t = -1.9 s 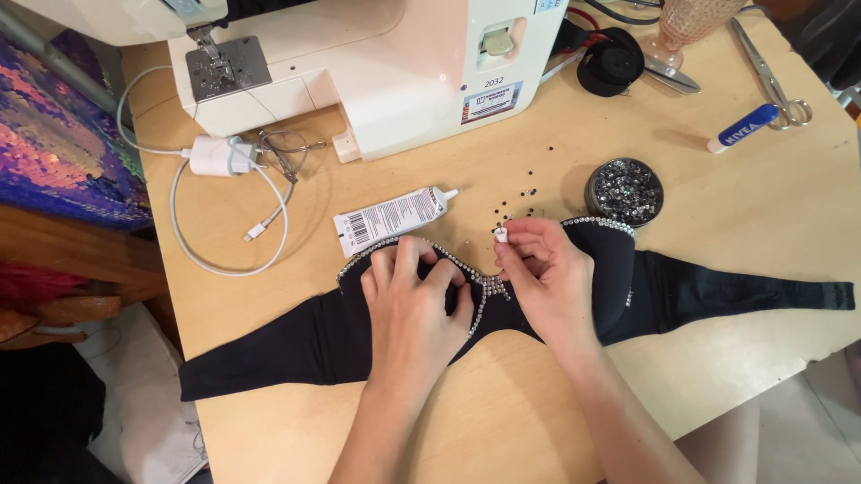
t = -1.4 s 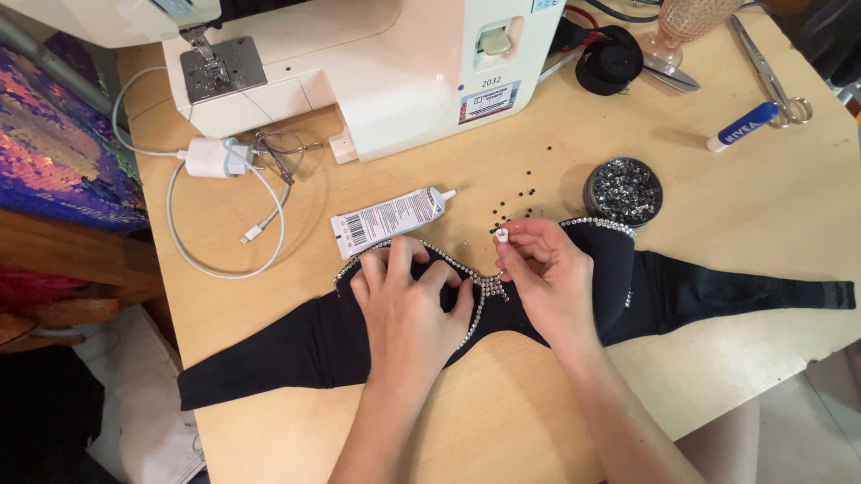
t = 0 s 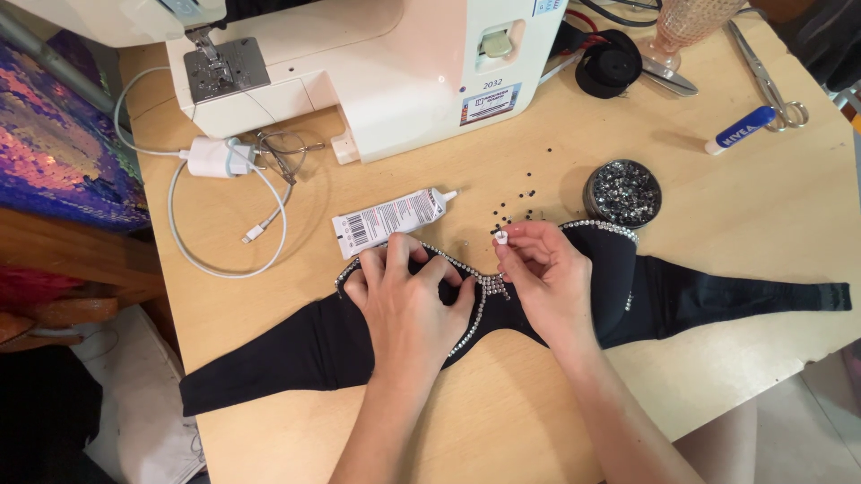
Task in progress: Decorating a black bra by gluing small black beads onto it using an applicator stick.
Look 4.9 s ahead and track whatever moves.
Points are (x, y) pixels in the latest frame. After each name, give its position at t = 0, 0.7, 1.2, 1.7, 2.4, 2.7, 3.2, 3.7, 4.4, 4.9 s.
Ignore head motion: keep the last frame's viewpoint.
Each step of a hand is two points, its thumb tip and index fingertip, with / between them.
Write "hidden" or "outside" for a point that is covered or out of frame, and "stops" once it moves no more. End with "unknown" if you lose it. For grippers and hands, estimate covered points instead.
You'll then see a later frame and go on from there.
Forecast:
small white applicator stick: (500, 238) (499, 238) (500, 238) (500, 238) (497, 237) (498, 237) (499, 239) (501, 228) (480, 223) (479, 221)
left hand: (462, 284)/(448, 291) (461, 279)/(446, 291) (460, 294)/(454, 289) (460, 294)/(461, 286) (461, 296)/(466, 291) (460, 296)/(466, 284) (461, 305)/(421, 211) (457, 294)/(422, 218) (448, 281)/(428, 218) (447, 282)/(426, 218)
right hand: (499, 248)/(504, 234) (499, 248)/(504, 234) (499, 246)/(503, 235) (499, 247)/(503, 236) (495, 248)/(497, 235) (498, 247)/(500, 233) (497, 250)/(504, 227) (505, 233)/(506, 225) (486, 235)/(490, 225) (487, 234)/(492, 222)

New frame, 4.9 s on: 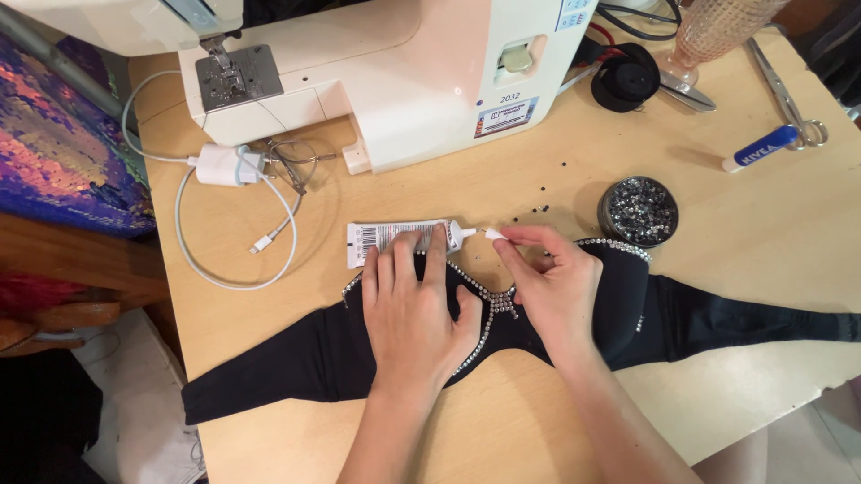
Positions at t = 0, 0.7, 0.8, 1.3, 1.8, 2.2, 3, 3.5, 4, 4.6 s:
white glue tube: (406, 239) (406, 240) (405, 240) (406, 239) (406, 240) (405, 240) (406, 239) (409, 225) stops
small white applicator stick: (494, 234) (492, 235) (492, 236) (491, 234) (497, 231) (492, 233) (493, 239) (533, 231) (526, 250) (517, 249)
left hand: (460, 296)/(440, 230) (460, 296)/(440, 229) (461, 296)/(441, 229) (460, 295)/(438, 229) (462, 295)/(438, 230) (461, 297)/(439, 230) (462, 297)/(438, 228) (466, 297)/(429, 219) (463, 272)/(437, 215) (448, 270)/(438, 226)
right hand: (502, 247)/(507, 235) (503, 250)/(504, 238) (503, 250)/(504, 238) (502, 247)/(502, 237) (506, 245)/(506, 234) (502, 243)/(504, 232) (505, 250)/(510, 239) (539, 245)/(544, 234) (529, 257)/(529, 249) (524, 259)/(524, 257)

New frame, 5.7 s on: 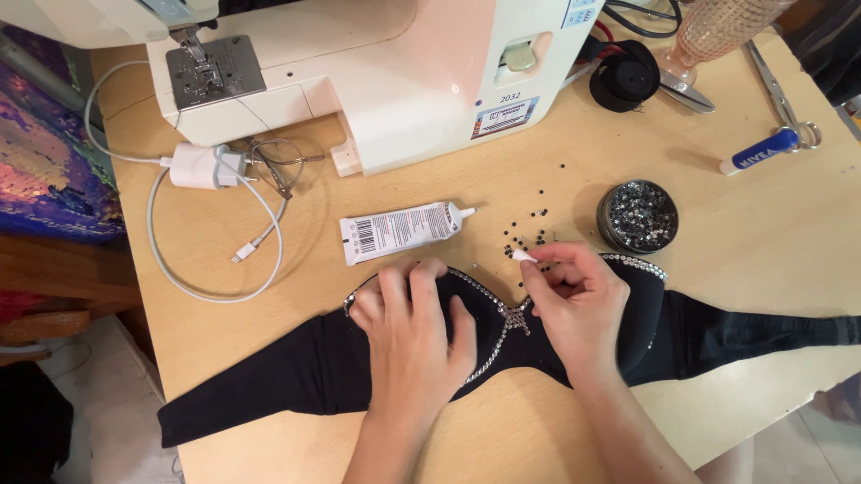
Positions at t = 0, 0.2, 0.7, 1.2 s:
black bra with rhinestone trim: (515, 337) (515, 341) (515, 351) (515, 308)
small white applicator stick: (522, 255) (521, 252) (519, 267) (525, 274)
left hand: (456, 305)/(441, 272) (470, 313)/(447, 292) (467, 330)/(463, 316) (477, 297)/(445, 307)
right hand: (523, 263)/(530, 258) (527, 259)/(528, 252) (521, 273)/(528, 262) (530, 283)/(535, 271)

